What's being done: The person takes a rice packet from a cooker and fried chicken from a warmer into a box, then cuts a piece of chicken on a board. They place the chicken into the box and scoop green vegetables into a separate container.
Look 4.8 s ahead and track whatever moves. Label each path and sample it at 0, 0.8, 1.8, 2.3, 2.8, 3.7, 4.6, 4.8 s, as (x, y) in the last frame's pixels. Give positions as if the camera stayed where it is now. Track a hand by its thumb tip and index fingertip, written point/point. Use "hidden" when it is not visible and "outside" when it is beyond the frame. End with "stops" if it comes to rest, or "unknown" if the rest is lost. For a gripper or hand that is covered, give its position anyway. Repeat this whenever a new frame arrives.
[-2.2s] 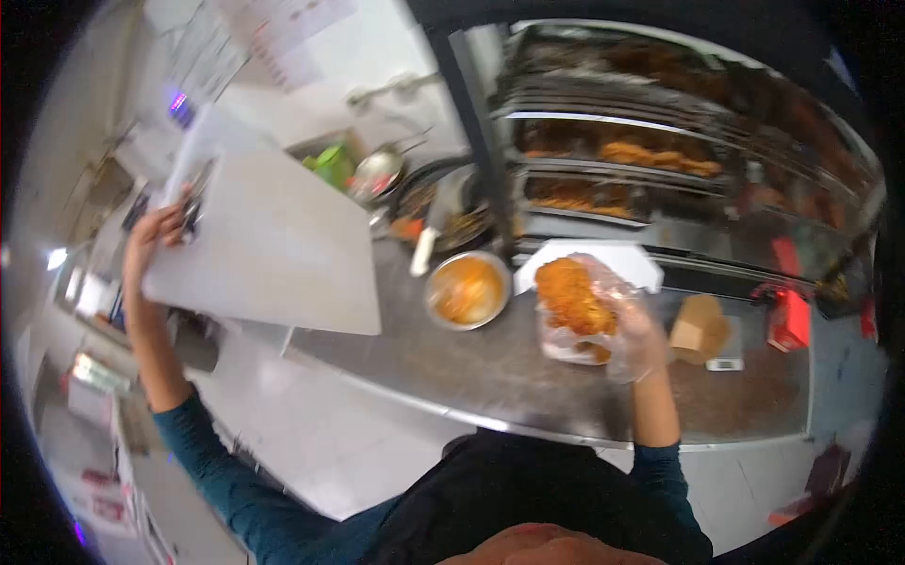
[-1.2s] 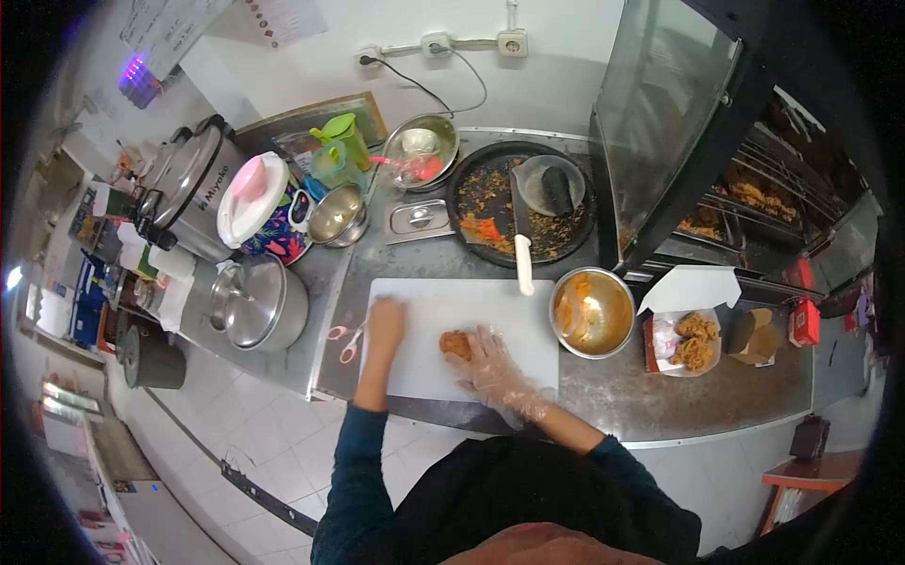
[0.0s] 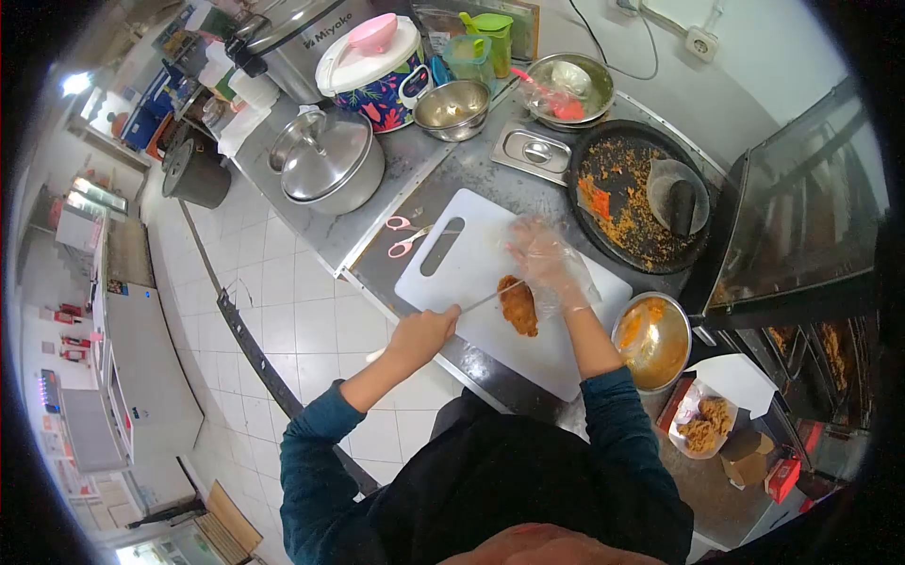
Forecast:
white-handled knife: (461, 311) (473, 292) (482, 295) (484, 303) (487, 315) (478, 342) (501, 334) (492, 326)
left hand: (452, 321)/(450, 315) (465, 297)/(463, 290) (478, 298)/(470, 295) (483, 308)/(475, 304) (486, 317)/(476, 314) (467, 346)/(466, 336) (477, 353)/(466, 353) (494, 332)/(482, 329)
right hand: (509, 246)/(513, 226) (539, 248)/(560, 221) (563, 258)/(583, 236) (567, 272)/(589, 248) (575, 282)/(599, 257) (563, 301)/(591, 271) (577, 296)/(605, 279) (577, 274)/(587, 261)

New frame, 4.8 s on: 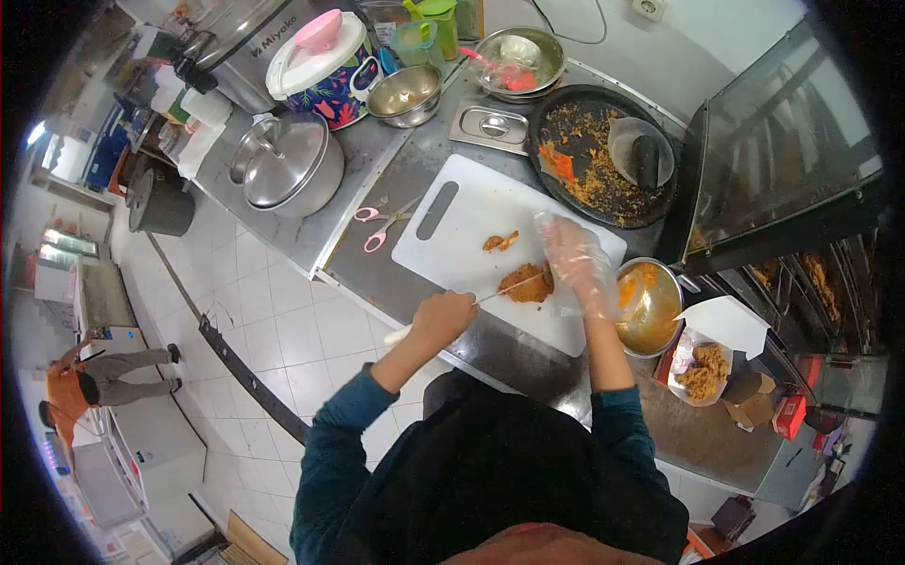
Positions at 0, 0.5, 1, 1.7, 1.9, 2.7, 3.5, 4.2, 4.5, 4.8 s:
fried chicken fillet: (526, 282) (526, 282) (526, 282) (526, 282) (532, 280) (621, 335) (554, 266) (546, 276) (791, 397) hidden
white-handled knife: (474, 302) (489, 304) (493, 292) (503, 291) (512, 286) (457, 275) (444, 291) (452, 285) (469, 279) (449, 286)
left hand: (476, 307)/(464, 306) (477, 310)/(470, 310) (482, 298)/(478, 292) (476, 305)/(467, 303) (488, 303)/(474, 305) (449, 319)/(441, 327) (435, 333)/(429, 344) (445, 329)/(434, 343) (451, 320)/(437, 334) (434, 328)/(419, 330)
right hand: (550, 238)/(559, 225) (547, 234)/(556, 208) (569, 236)/(575, 221) (541, 336)/(585, 312) (522, 315)/(565, 283) (654, 317)/(640, 317) (635, 326)/(645, 301) (531, 281)/(535, 272) (783, 387)/(780, 382) (791, 367)/(790, 363)

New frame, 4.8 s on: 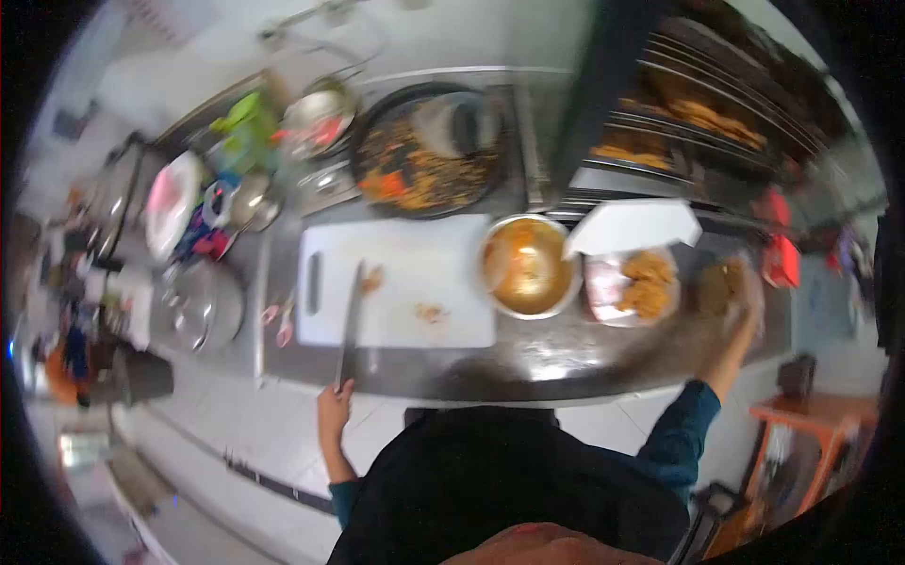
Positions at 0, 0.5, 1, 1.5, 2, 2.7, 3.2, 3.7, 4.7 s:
white-handled knife: (348, 342) (320, 361) (319, 342) (304, 298) (320, 290) (310, 303) (325, 334) (338, 312) (427, 298)
left hand: (350, 382)/(345, 389) (338, 397)/(345, 409) (323, 356)/(318, 358) (311, 301)/(303, 300) (321, 296)/(322, 293) (310, 313)/(306, 308) (336, 349)/(341, 365) (342, 330)/(350, 348) (428, 364)/(432, 373)
right hand: (722, 231)/(721, 226) (358, 304)/(356, 273) (388, 284)/(394, 251) (381, 271)/(379, 249) (392, 275)/(395, 247) (381, 277)/(396, 242) (358, 298)/(356, 281) (760, 269)/(746, 270) (407, 319)/(427, 272)

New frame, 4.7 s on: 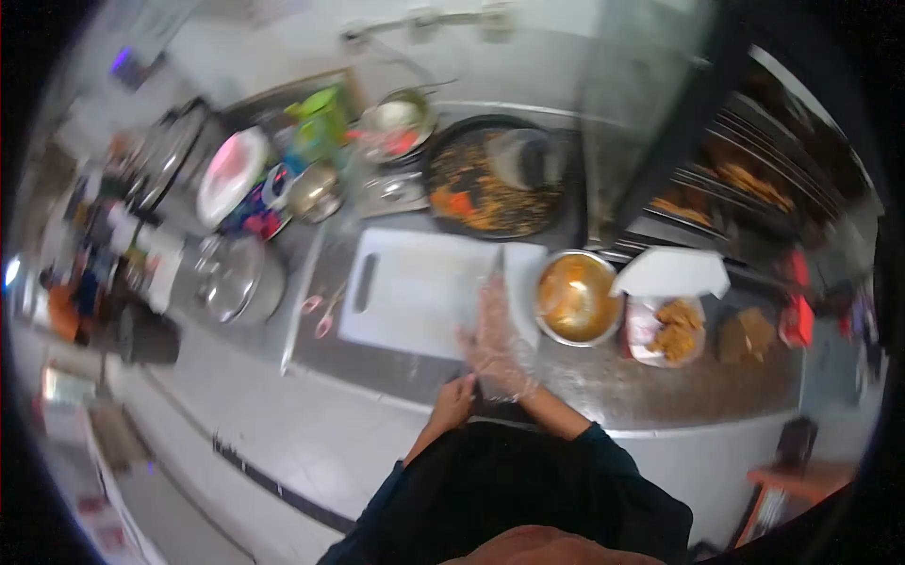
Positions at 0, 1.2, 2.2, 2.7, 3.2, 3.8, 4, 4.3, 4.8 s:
white-handled knife: (488, 311) (453, 205) stops
left hand: (475, 375)/(473, 386) (454, 241)/(443, 229) (632, 399)/(640, 401) (707, 360)/(691, 362) (551, 203)/(531, 202) (509, 123)/(506, 125) (535, 150)/(505, 141) (516, 273)/(487, 257) (369, 454)/(355, 453)
right hand: (469, 326)/(498, 285) (786, 399)/(779, 380) (709, 344)/(741, 324) (677, 393)/(721, 359) (652, 378)/(659, 362) (730, 354)/(770, 356) (731, 342)/(763, 354) (731, 347)/(760, 357) (649, 367)/(693, 355)

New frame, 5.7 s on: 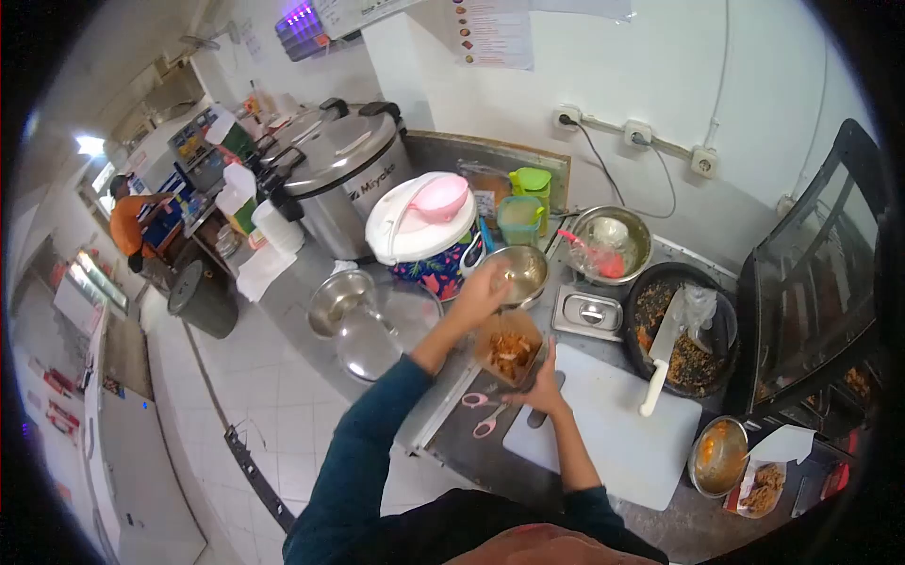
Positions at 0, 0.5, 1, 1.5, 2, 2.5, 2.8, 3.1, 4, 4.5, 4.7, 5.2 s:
green-handled spoon: (516, 185) (512, 190) (513, 212) (496, 226) (504, 230) (483, 247) (448, 324) (466, 338) (480, 330) (482, 332) (472, 336) (400, 311)
left hand: (513, 285)/(507, 263) (520, 187)/(513, 192) (501, 197)/(504, 201) (472, 226)/(477, 227) (484, 229)/(487, 230) (449, 262)/(456, 261) (401, 334)/(410, 333) (435, 340)/(444, 343) (476, 321)/(476, 319) (474, 339)/(477, 334) (462, 339)/(469, 333) (343, 319)/(353, 319)
right hand: (506, 395)/(549, 339) (576, 327)/(592, 309) (540, 224)/(548, 216) (540, 228)/(549, 218) (537, 225)/(544, 216) (582, 271)/(587, 260) (603, 413)/(613, 402) (597, 429)/(607, 418) (547, 410)/(567, 392) (508, 382)/(548, 325) (509, 385)/(545, 324) (490, 236)/(487, 226)

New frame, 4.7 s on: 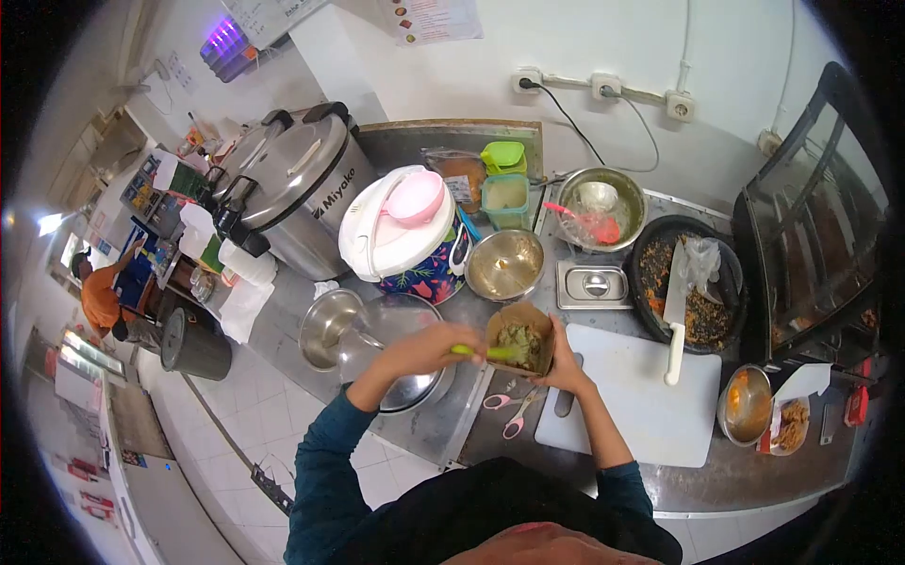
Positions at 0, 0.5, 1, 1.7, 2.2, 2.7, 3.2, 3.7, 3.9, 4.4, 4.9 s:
brown paper box: (519, 339) (517, 341) (517, 341) (517, 341) (517, 341) (517, 341) (666, 479) (780, 551) hidden hidden hidden
green-handled spoon: (486, 352) (398, 336) (383, 333) (483, 203) (491, 188) (491, 188) (491, 188) (491, 188) (491, 188) hidden hidden
blue plastic lid: (470, 226) (468, 225) (475, 202) (546, 168) (511, 188) stops
left hand: (478, 361)/(483, 352) (341, 361)/(352, 358) (331, 363)/(338, 358) (483, 199)/(475, 197) (469, 329)/(460, 310) (461, 459)/(446, 430) (547, 458)/(550, 435) (774, 428)/(767, 417) (779, 411)/(775, 404) (854, 397)/(855, 387) unknown
right hand: (530, 383)/(554, 313) (475, 228)/(470, 217) (487, 218)/(488, 208) (564, 189)/(571, 184) (530, 206)/(539, 194) (526, 380)/(554, 314) (640, 504)/(695, 473) unknown

